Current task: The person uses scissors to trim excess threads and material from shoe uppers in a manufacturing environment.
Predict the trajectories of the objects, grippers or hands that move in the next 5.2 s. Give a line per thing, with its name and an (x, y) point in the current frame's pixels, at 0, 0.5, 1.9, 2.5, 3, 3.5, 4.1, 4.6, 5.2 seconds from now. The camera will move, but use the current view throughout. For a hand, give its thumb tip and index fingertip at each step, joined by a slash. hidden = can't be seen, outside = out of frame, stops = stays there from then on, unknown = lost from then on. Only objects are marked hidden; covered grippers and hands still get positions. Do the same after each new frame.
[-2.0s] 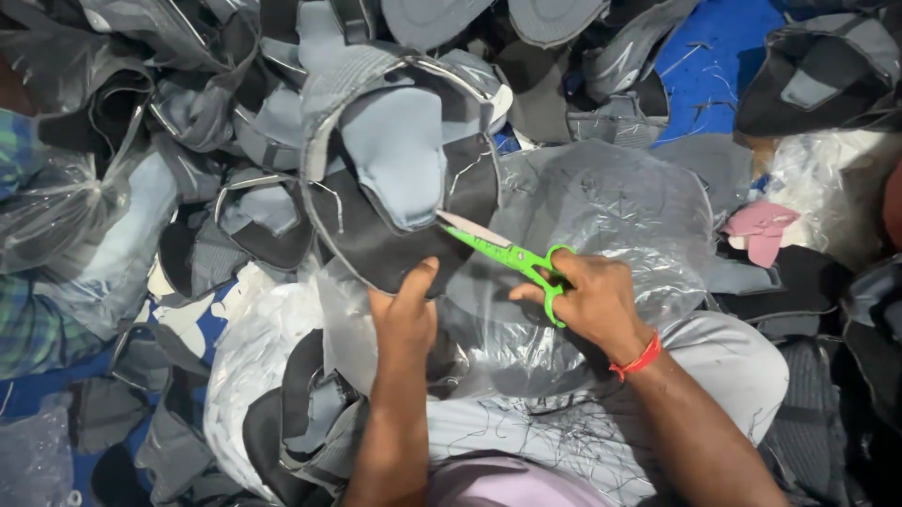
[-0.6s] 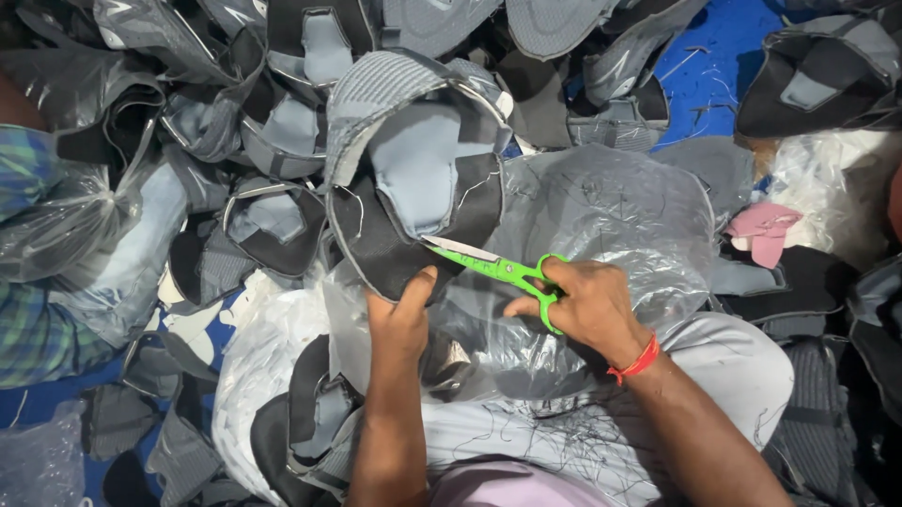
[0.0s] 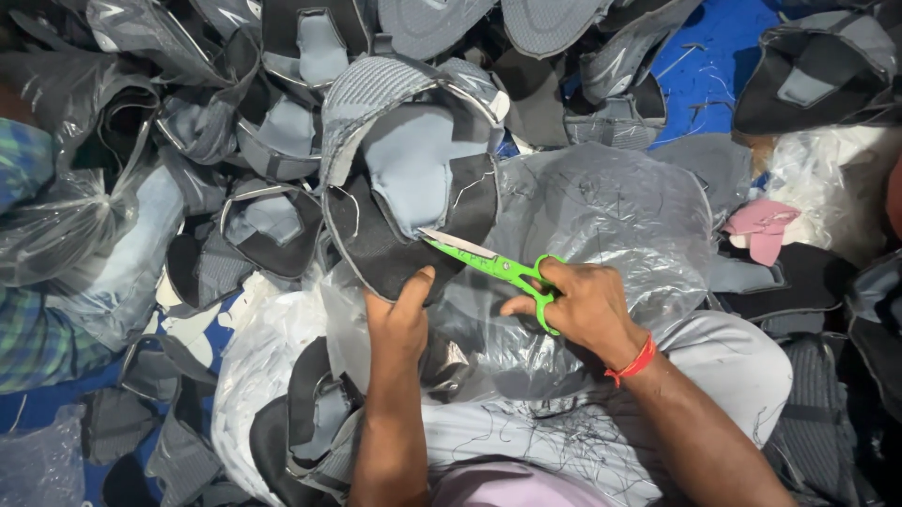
green-handled scissors: (503, 265) (501, 270) (635, 217) (544, 308) (521, 305) (576, 351) (608, 329) (614, 330) (602, 327)
gray shoe upper with black lining: (411, 180) (422, 181) (534, 222) (523, 249) (518, 251) (529, 249) stops
left hand: (426, 272)/(419, 244) (433, 273)/(430, 247) (482, 214)/(439, 176) (450, 217)/(445, 210) (440, 218)/(438, 215) (557, 252)/(554, 240) (552, 250)/(547, 245) (551, 255)/(548, 250) (414, 206)/(396, 193)
right hand: (504, 316)/(546, 290) (504, 318)/(547, 294) (551, 282)/(544, 261) (600, 355)/(565, 389) (542, 335)/(548, 370) (594, 387)/(615, 413) (662, 350)/(624, 403) (652, 358)/(621, 402) (614, 366)/(614, 400)

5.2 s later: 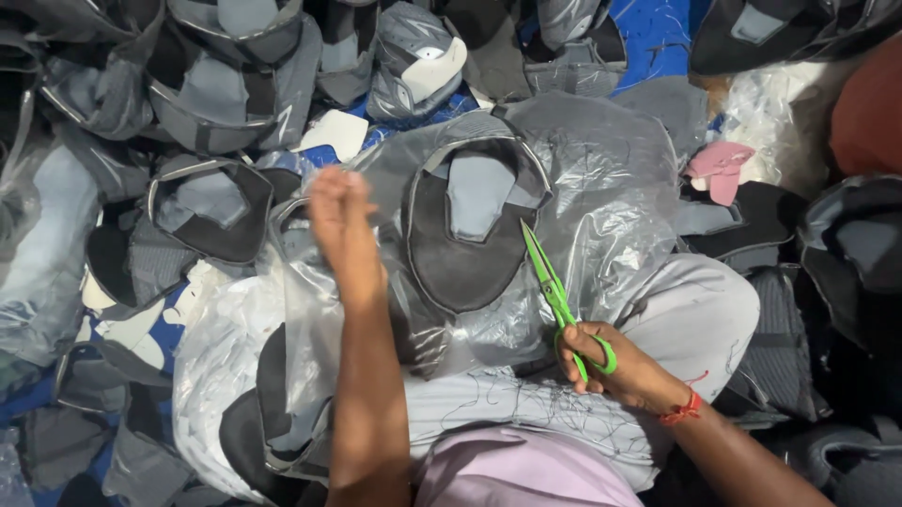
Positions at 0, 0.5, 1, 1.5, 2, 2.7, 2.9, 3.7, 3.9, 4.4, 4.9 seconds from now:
green-handled scissors: (552, 289) (548, 287) (543, 300) (525, 330) (519, 290) (562, 203) (544, 204) (534, 205) (534, 204) (524, 207) (532, 211)
gray shoe upper with black lining: (472, 218) (494, 236) (470, 235) (463, 238) (405, 149) hidden hidden hidden hidden hidden hidden
gray shoe upper with white patch: (417, 63) (417, 63) (417, 63) (417, 63) (417, 63) (417, 63) (417, 38) (348, 22) (335, 45) outside outside
gray shoe upper with white logo: (235, 20) (235, 20) (235, 20) (235, 20) (235, 20) (235, 20) (235, 20) (235, 20) (235, 20) (235, 20) outside
left hand: (343, 183)/(322, 170) (452, 232)/(472, 194) (412, 227)/(430, 227) (399, 225)/(423, 234) (419, 192)/(355, 163) (418, 92)/(425, 69) (420, 112)/(430, 101) (396, 127)/(367, 126) (387, 123)/(372, 129) (403, 144)/(400, 124) (317, 61)/(307, 45)
right hand: (566, 326)/(569, 359) (556, 325)/(564, 353) (539, 348)/(550, 360) (526, 387)/(548, 368) (516, 330)/(540, 343) (541, 237)/(549, 263) (531, 242)/(544, 268) (521, 242)/(535, 265) (521, 244)/(534, 266) (511, 249)/(533, 267) (522, 248)/(542, 271)

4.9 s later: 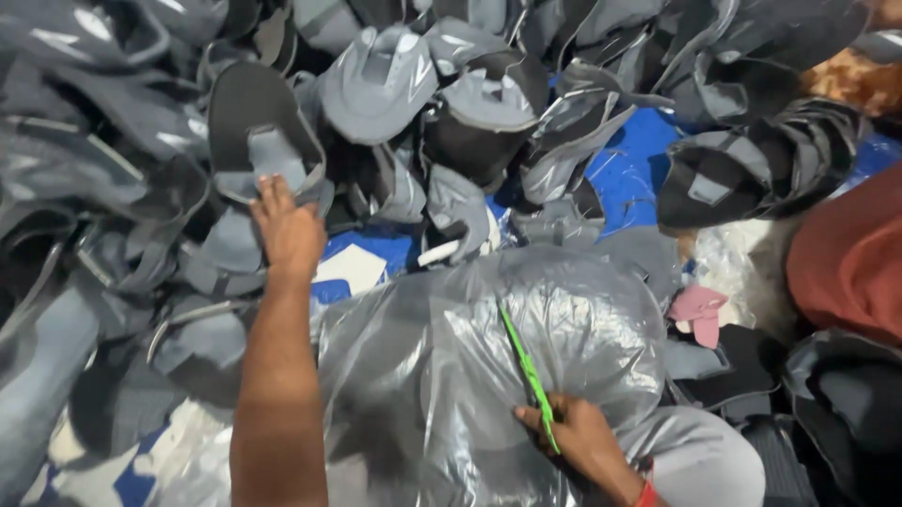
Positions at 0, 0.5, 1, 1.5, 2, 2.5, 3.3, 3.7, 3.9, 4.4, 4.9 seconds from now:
green-handled scissors: (528, 369) (523, 369) (524, 369) (518, 374) (510, 407) (494, 344) (403, 349) (422, 363) (409, 331) (429, 367) (541, 372)
gray shoe upper with white logo: (265, 137) (270, 232) outside (470, 378) (380, 411) (332, 409) (272, 463) (268, 472) (217, 482) outside (475, 484)
gray shoe upper with white logo: (378, 85) (367, 124) (555, 281) (461, 223) (406, 273) stops
gray shoe upper with black lining: (482, 113) (482, 113) (364, 192) (636, 284) (526, 300) stops
left hand: (321, 220)/(312, 207) (360, 227)/(362, 213) outside (352, 342)/(343, 341) (310, 372)/(300, 364) (262, 405)/(259, 394) (127, 484)/(138, 465) outside/(98, 496) outside outside (428, 298)/(441, 321)
right hand: (522, 410)/(544, 434) (517, 410)/(537, 431) (522, 416)/(539, 429) (514, 414)/(543, 423) (535, 456)/(525, 477) (510, 386)/(508, 417) (435, 357)/(433, 408) (466, 361)/(422, 434) (423, 366)/(437, 399) (473, 412)/(471, 400) (538, 485)/(499, 413)

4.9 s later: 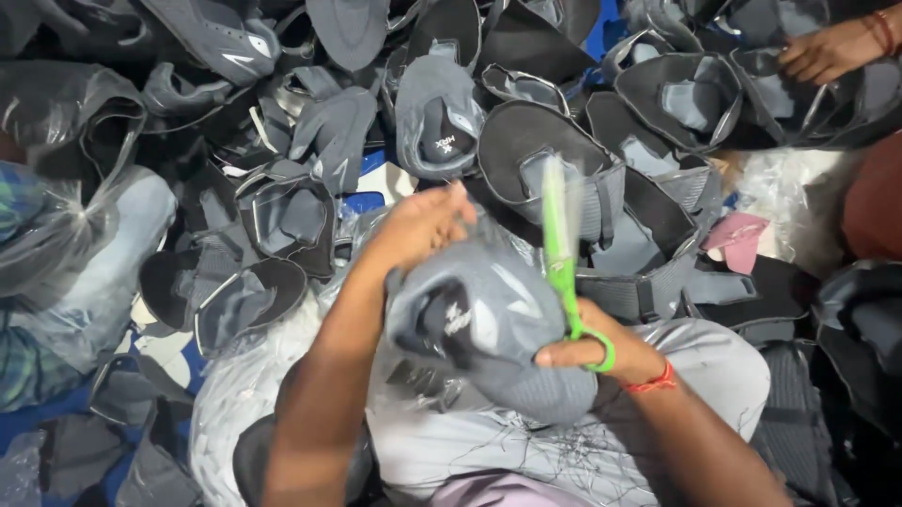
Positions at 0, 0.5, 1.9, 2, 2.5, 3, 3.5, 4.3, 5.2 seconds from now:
green-handled scissors: (561, 268) (618, 221) (504, 280) (503, 280) (496, 285) (492, 288) (486, 295) (485, 296) (676, 219)
gray shoe upper with white logo: (486, 324) (512, 257) (368, 212) (370, 215) (371, 224) (362, 218) (373, 228) (379, 225) (565, 255)
left hand: (456, 193)/(467, 219) (486, 322)/(478, 271) (413, 288)/(388, 255) (416, 286)/(398, 258) (428, 292)/(411, 265) (394, 279)/(378, 254) (404, 277)/(408, 266) (405, 277)/(401, 256) (459, 324)/(464, 312)
right hand: (547, 364)/(516, 306) (556, 292)/(548, 250) (499, 323)/(540, 307) (499, 322)/(541, 307) (492, 332)/(537, 319) (492, 334)/(536, 314) (485, 341)/(526, 319) (485, 340)/(527, 322) (612, 260)/(594, 234)

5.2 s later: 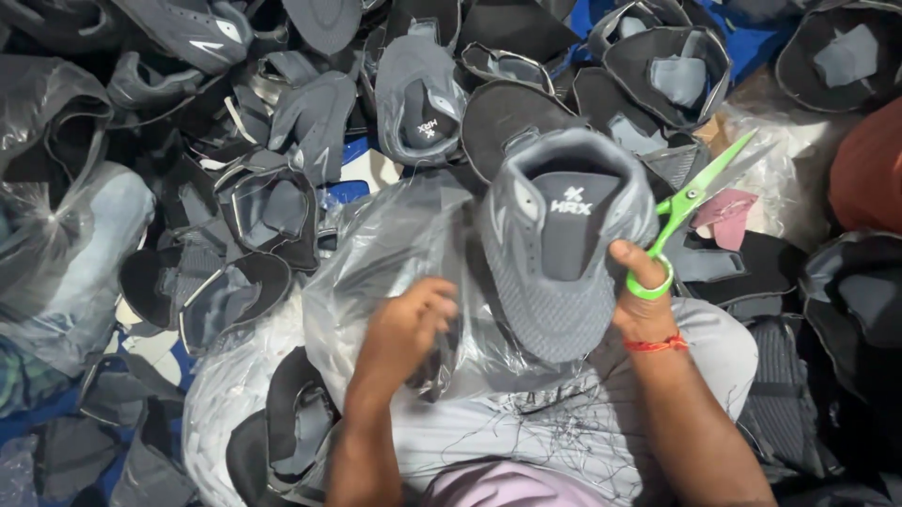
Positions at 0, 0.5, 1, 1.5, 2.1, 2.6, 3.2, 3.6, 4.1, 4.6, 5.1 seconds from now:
green-handled scissors: (685, 201) (634, 201) (649, 195) (599, 216) (513, 268) (491, 270) (489, 269) (485, 270) (489, 265) (488, 271) (483, 275)
gray shoe upper with white logo: (567, 242) (533, 288) (532, 277) (498, 234) (364, 206) (358, 211) (361, 215) (341, 213) (372, 225) (365, 221) (355, 224)
left hand: (457, 318)/(462, 305) (495, 272)/(475, 244) (230, 273)/(207, 260) (547, 324)/(484, 245) (411, 289)/(392, 262) (413, 291)/(389, 260) (426, 295)/(404, 269) (402, 290)/(377, 265) (431, 296)/(409, 261) (405, 301)/(388, 271) (371, 277)/(369, 262)
right hand: (616, 247)/(598, 219) (571, 286)/(559, 230) (590, 271)/(580, 226) (599, 268)/(533, 261) (501, 307)/(546, 291) (486, 325)/(528, 296) (481, 326)/(522, 293) (481, 330)/(519, 297) (482, 312)/(527, 292) (483, 312)/(530, 297) (483, 318)/(528, 308)

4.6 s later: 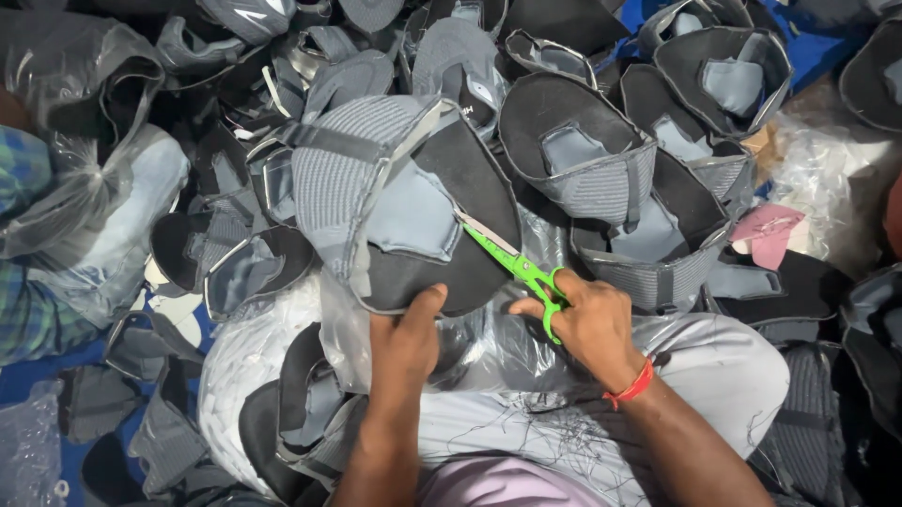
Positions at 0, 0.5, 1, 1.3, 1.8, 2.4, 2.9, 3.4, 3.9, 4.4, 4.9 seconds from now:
green-handled scissors: (521, 268) (515, 271) (505, 277) (501, 284) (499, 284) (499, 281) (501, 284) (568, 253) (622, 211) (638, 215) (683, 207)
gray shoe upper with white logo: (406, 206) (398, 207) (393, 197) (402, 197) (400, 197) (406, 204) (410, 204) (417, 213) (523, 249) (508, 265) (535, 248)
left hand: (437, 288)/(423, 257) (409, 260)/(407, 246) (399, 258)/(405, 257) (389, 252)/(387, 253) (392, 250)/(395, 247) (396, 252)/(395, 247) (395, 248)/(395, 241) (381, 256)/(368, 233) (463, 297)/(467, 253) (429, 250)/(486, 233) (516, 308)/(510, 276)
right hand: (512, 308)/(561, 298) (511, 314)/(557, 309) (507, 315)/(552, 299) (503, 322)/(551, 300) (501, 325)/(547, 304) (505, 318)/(548, 297) (504, 323)/(546, 304) (537, 319)/(560, 292) (568, 286)/(568, 278) (560, 273)/(567, 249) (597, 252)/(621, 247)

